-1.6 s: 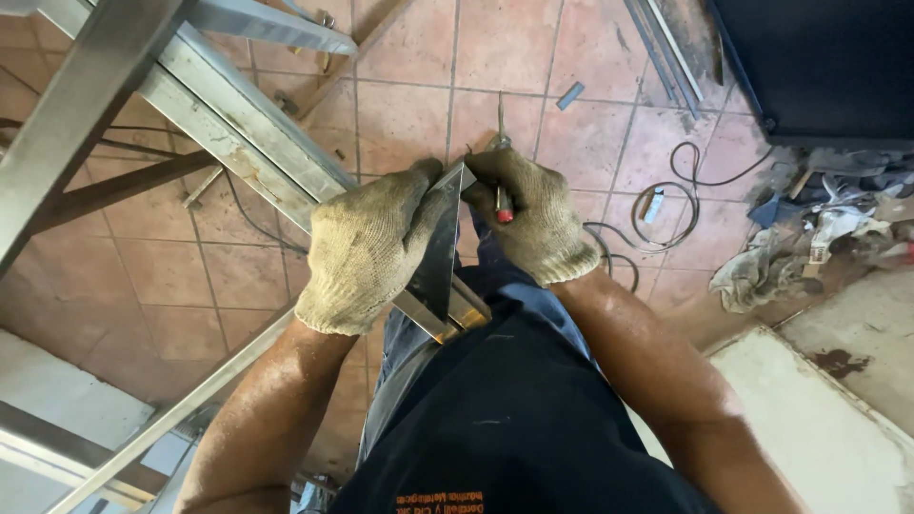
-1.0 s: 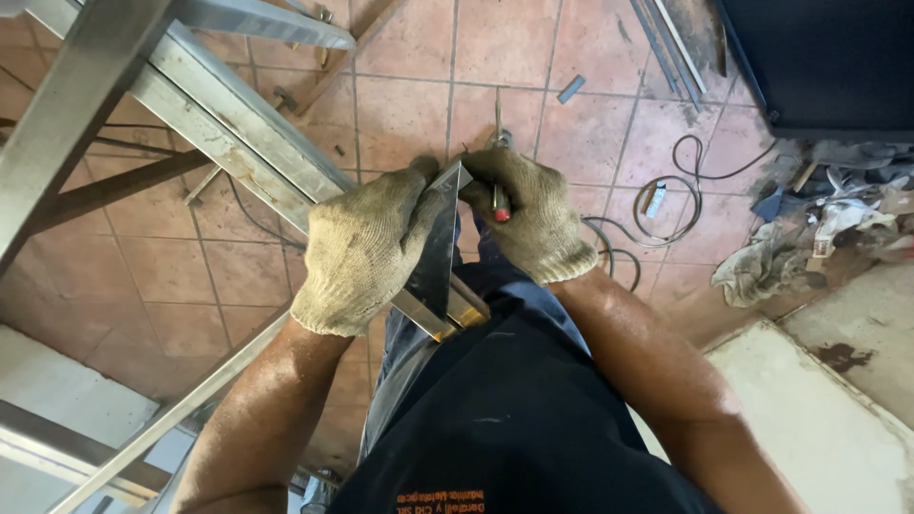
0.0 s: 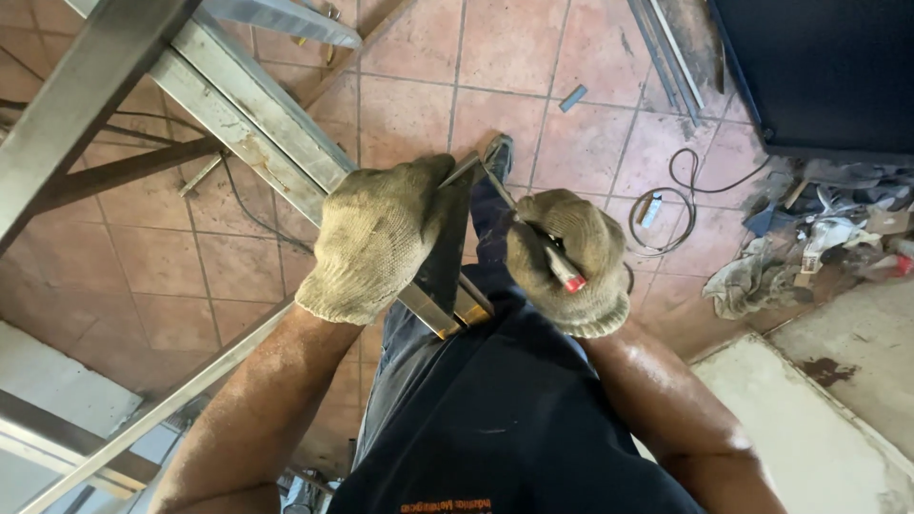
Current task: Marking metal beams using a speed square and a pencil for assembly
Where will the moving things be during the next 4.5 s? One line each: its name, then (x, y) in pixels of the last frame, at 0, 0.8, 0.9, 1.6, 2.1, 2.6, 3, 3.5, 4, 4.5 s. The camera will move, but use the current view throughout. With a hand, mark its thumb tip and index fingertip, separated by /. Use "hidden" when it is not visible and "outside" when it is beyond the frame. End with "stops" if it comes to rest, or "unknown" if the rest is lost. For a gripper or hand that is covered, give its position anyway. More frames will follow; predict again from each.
triangular metal speed square: (448, 243) (449, 243) (446, 240) (448, 245) (451, 266) (506, 214) (496, 178) (471, 128) (479, 128) (642, 19)
metal scriber pencil with red cap: (531, 228) (532, 237) (519, 232) (554, 280) (477, 146) (573, 133) (561, 121) (619, 91) (692, 52) (786, 3)
long square metal tube: (179, 400) (173, 390) (170, 394) (182, 410) (160, 458) (295, 409) (301, 383) (292, 351) (322, 361) (325, 353)
left hand: (457, 203)/(442, 196) (453, 203)/(433, 191) (451, 201)/(436, 192) (452, 204)/(435, 198) (461, 206)/(433, 192) (479, 247)/(474, 210) (479, 243)/(463, 216) (481, 234)/(449, 219) (529, 208)/(481, 183) (683, 225)/(623, 157)
right hand: (514, 223)/(519, 207) (501, 234)/(509, 214) (497, 222)/(504, 201) (533, 219)/(532, 189) (449, 190)/(455, 162) (553, 174)/(527, 140) (537, 158)/(533, 142) (527, 125)/(526, 116) (533, 126)/(533, 132) (700, 55)/(690, 53)

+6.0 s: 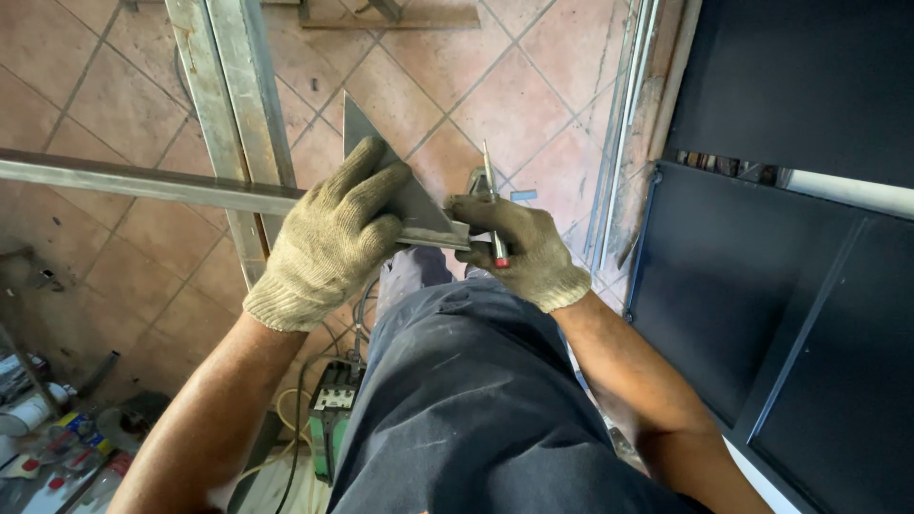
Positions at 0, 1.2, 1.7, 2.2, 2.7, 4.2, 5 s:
triangular metal speed square: (388, 183) (383, 176) (298, 171) (282, 175) (270, 178) (368, 159) (349, 195)
metal scriber pencil with red cap: (494, 206) (531, 227) (453, 214) (434, 232) (434, 230) (491, 193) (447, 175)
long square metal tube: (228, 194) (192, 198) (123, 193) (80, 196) (62, 200) (110, 207) (127, 219)
left hand: (415, 241)/(398, 217) (418, 221)/(381, 214) (327, 233)/(310, 208) (289, 240)/(289, 212) (285, 237)/(282, 212) (392, 214)/(370, 208) (341, 207)/(338, 199)
right hand: (447, 251)/(448, 202) (517, 234)/(518, 212) (439, 239)/(432, 208) (412, 251)/(417, 229) (422, 255)/(420, 231) (459, 230)/(465, 178) (400, 191)/(407, 168)

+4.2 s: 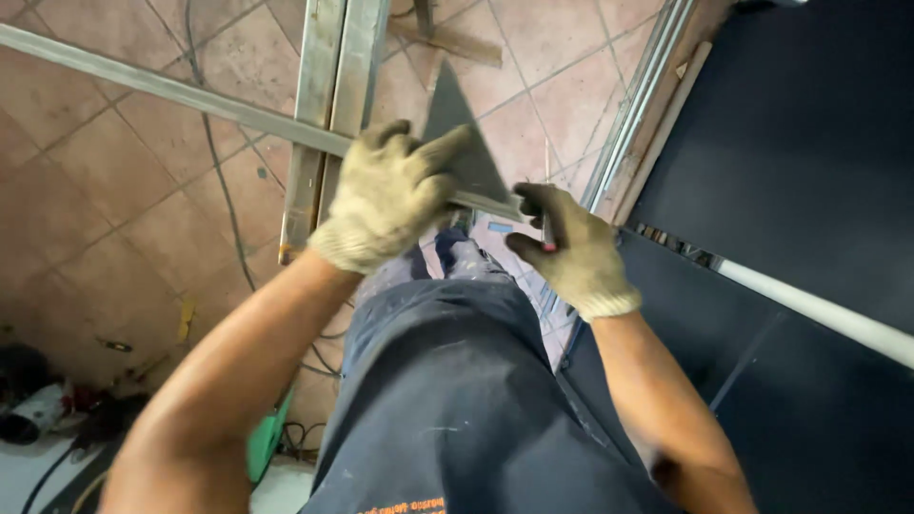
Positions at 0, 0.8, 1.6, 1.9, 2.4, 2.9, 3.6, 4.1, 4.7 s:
triangular metal speed square: (461, 147) (412, 177) (456, 163) (455, 171) (465, 183) (465, 181) (464, 183) (464, 182) (455, 175)
metal scriber pencil with red cap: (547, 207) (510, 181) (516, 222) (508, 232) (509, 223) (512, 223) (509, 217) stops
long square metal tube: (257, 117) (231, 127) (261, 141) (261, 153) (275, 166) (276, 167) (279, 161) stops
left hand: (467, 202)/(449, 191) (410, 185)/(393, 178) (401, 179)/(451, 139) (407, 187)/(444, 159) (433, 221)/(463, 164) (432, 221)/(461, 166) (432, 220)/(458, 170) (434, 222)/(460, 168) (421, 213)/(461, 158)
right hand: (508, 233)/(527, 188) (463, 185)/(477, 166) (487, 220)/(505, 206) (487, 229)/(494, 203) (486, 219)/(490, 201) (488, 226)/(493, 201) (484, 215)/(491, 199) (480, 208)/(489, 195) (484, 212)/(484, 202)

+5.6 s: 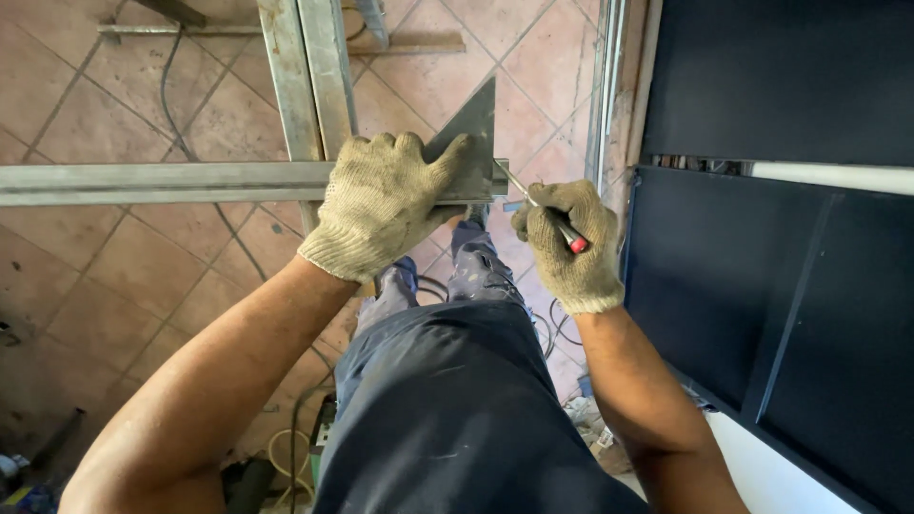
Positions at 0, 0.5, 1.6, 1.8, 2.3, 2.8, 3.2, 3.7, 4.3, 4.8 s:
triangular metal speed square: (468, 150) (461, 154) (399, 182) (322, 174) (159, 166) outside outside (249, 331) (153, 199) (174, 207)
metal scriber pencil with red cap: (540, 206) (563, 279) (426, 199) (352, 159) (195, 162) outside outside (280, 352) (183, 216) (224, 251)
long square metal tube: (254, 181) (245, 199) (34, 234) (46, 206) outside outside outside outside outside outside
left hand: (452, 215)/(463, 144) (452, 217)/(467, 142) (409, 237)/(380, 195) (224, 250)/(137, 207) outside unknown
right hand: (522, 211)/(530, 208) (529, 265)/(528, 265) (390, 213)/(385, 186) (318, 182)/(336, 153) (163, 170)/(200, 147) outside outside (249, 352)/(294, 335) (159, 226)/(185, 191) (147, 202)/(202, 185)

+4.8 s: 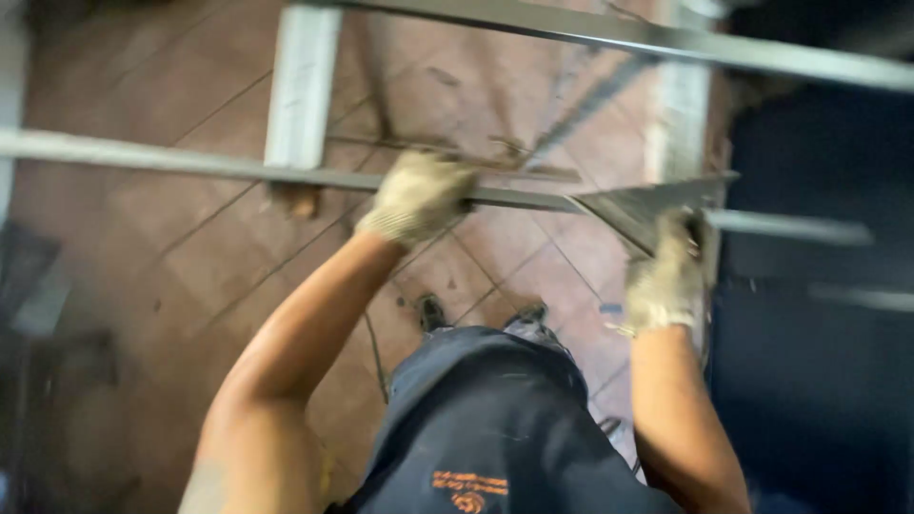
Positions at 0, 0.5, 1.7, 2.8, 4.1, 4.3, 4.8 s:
triangular metal speed square: (650, 208) (610, 223) (750, 232) (757, 231) stops
metal scriber pencil with red cap: (691, 236) (699, 278) (818, 226) (801, 260) stops
long square metal tube: (428, 190) (474, 189) (602, 193) (596, 172) stops
left hand: (481, 209)/(483, 180) (603, 182)/(597, 173) (775, 209)/(756, 206) (767, 218)/(757, 212) stops
right hand: (652, 201)/(672, 198) (672, 256)/(686, 257) (796, 229)/(805, 215) (787, 257)/(798, 251) stops

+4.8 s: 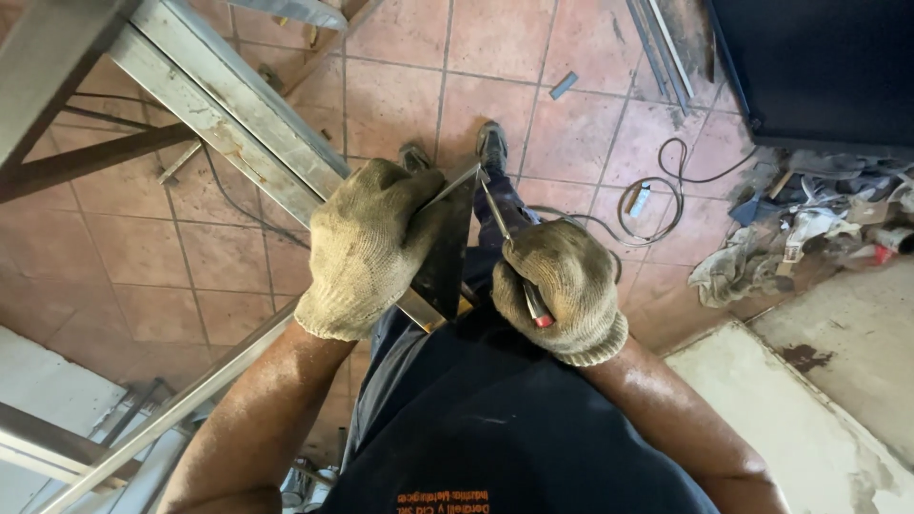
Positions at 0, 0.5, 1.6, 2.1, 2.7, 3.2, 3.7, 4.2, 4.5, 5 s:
triangular metal speed square: (447, 246) (446, 247) (444, 250) (445, 255) (445, 248) (444, 252) (436, 252) (441, 151) (462, 102) (496, 55)
metal scriber pencil with red cap: (516, 254) (517, 256) (515, 241) (525, 246) (528, 246) (554, 302) (456, 138) (518, 108) (579, 65) hidden
long square metal tube: (186, 403) (188, 405) (181, 407) (176, 415) (175, 409) (183, 412) (196, 401) (268, 327) (289, 305) (319, 272)
left hand: (444, 215)/(441, 184) (443, 211)/(439, 183) (443, 212)/(439, 190) (443, 216)/(438, 199) (442, 216)/(438, 195) (444, 215)/(429, 201) (420, 223)/(395, 200) (427, 239)/(410, 215) (446, 208)/(435, 200) (468, 198)/(448, 191)
right hand: (494, 263)/(503, 240) (494, 262)/(502, 238) (482, 228)/(507, 232) (504, 239)/(519, 233) (517, 251)/(522, 246) (485, 240)/(495, 208) (463, 204)/(434, 175) (495, 139)/(491, 121) (517, 103)/(523, 83) (543, 42)/(546, 48)

